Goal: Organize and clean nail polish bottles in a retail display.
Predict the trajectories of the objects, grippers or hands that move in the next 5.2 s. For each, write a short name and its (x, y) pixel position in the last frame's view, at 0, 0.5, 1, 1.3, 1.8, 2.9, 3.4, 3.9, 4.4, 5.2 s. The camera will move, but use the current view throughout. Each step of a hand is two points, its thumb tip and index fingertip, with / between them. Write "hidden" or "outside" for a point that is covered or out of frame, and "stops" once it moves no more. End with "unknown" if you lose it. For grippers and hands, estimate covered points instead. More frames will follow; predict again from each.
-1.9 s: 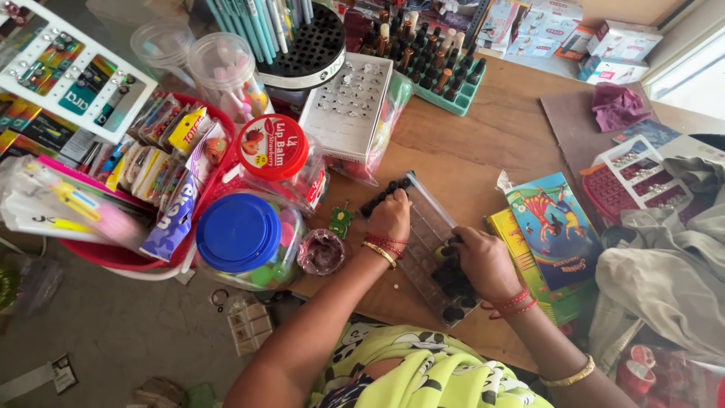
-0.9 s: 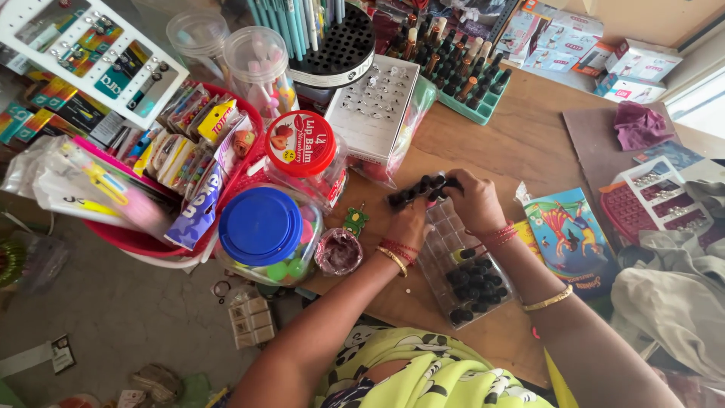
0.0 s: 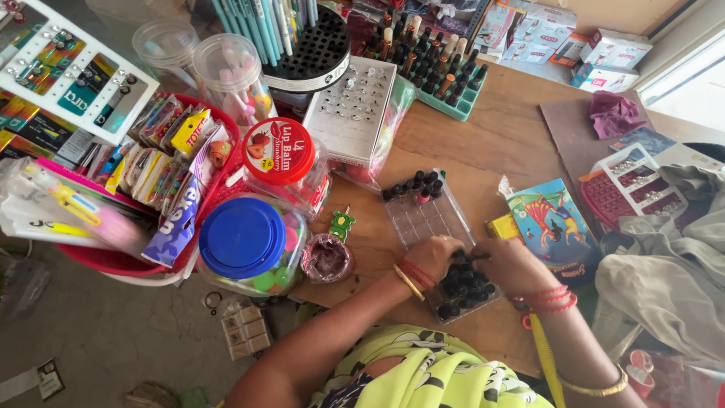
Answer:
yellow-green nail polish bottle with black cap: (455, 256) (412, 199) (412, 193) (412, 192) (410, 196) (404, 197) stops
dark nail polish bottle with black cap: hidden hidden hidden hidden hidden (477, 254) (478, 222) (435, 200) (423, 204) (427, 202)
left hand: (455, 255)/(463, 247) (419, 204)/(413, 194) (416, 197)/(410, 182) (418, 196)/(410, 184) (411, 201)/(407, 189) (433, 274)/(443, 265) (434, 276)/(442, 268) (435, 276)/(441, 263) (433, 279)/(443, 266) (409, 214)/(409, 197)
right hand: (477, 260)/(474, 252) (473, 265)/(467, 256) (474, 264)/(467, 254) (480, 264)/(465, 252) (475, 267)/(466, 256) (475, 262)/(477, 250) (477, 227)/(483, 218) (433, 205)/(435, 192) (425, 209)/(426, 198) (427, 211)/(429, 197)

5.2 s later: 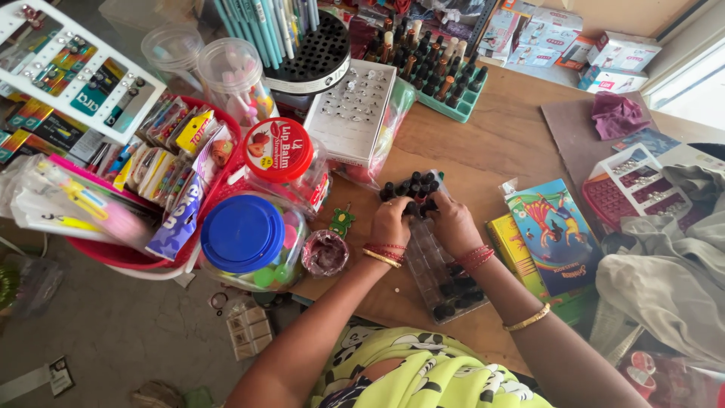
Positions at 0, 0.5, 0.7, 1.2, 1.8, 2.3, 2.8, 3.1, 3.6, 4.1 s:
dark nail polish bottle with black cap: hidden hidden hidden (455, 268) (450, 265) (451, 201) (437, 202) stops
dark nail polish bottle with black cap: hidden hidden hidden hidden hidden hidden hidden (445, 264) (389, 199) (394, 199)
left hand: (410, 217)/(411, 200) (407, 214)/(410, 207) (405, 217)/(410, 206) (439, 296)/(453, 281) (444, 283)/(455, 277) (445, 287)/(457, 279) (441, 291)/(457, 283) (451, 278)/(448, 260) (395, 207)/(389, 193) (397, 206)/(391, 196)
right hand: (429, 213)/(431, 200) (431, 213)/(430, 199) (445, 213)/(441, 195) (458, 277)/(451, 265) (454, 271)/(454, 261) (457, 197)/(461, 194) (442, 201)/(442, 194) stops

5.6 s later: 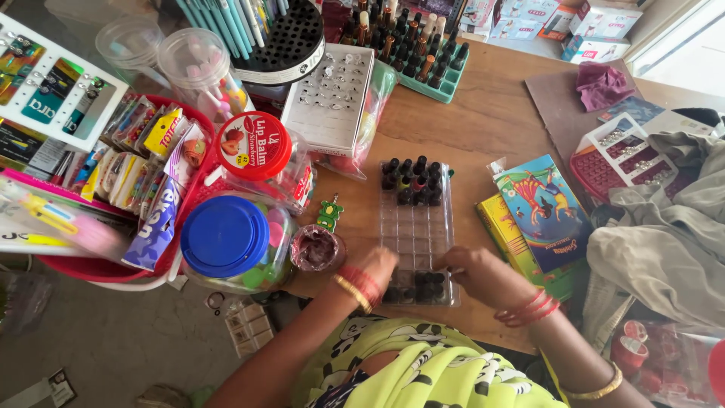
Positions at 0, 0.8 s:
left hand: (385, 264)/(390, 262) (388, 295)/(389, 289)
right hand: (451, 277)/(434, 267) (455, 293)/(439, 276)

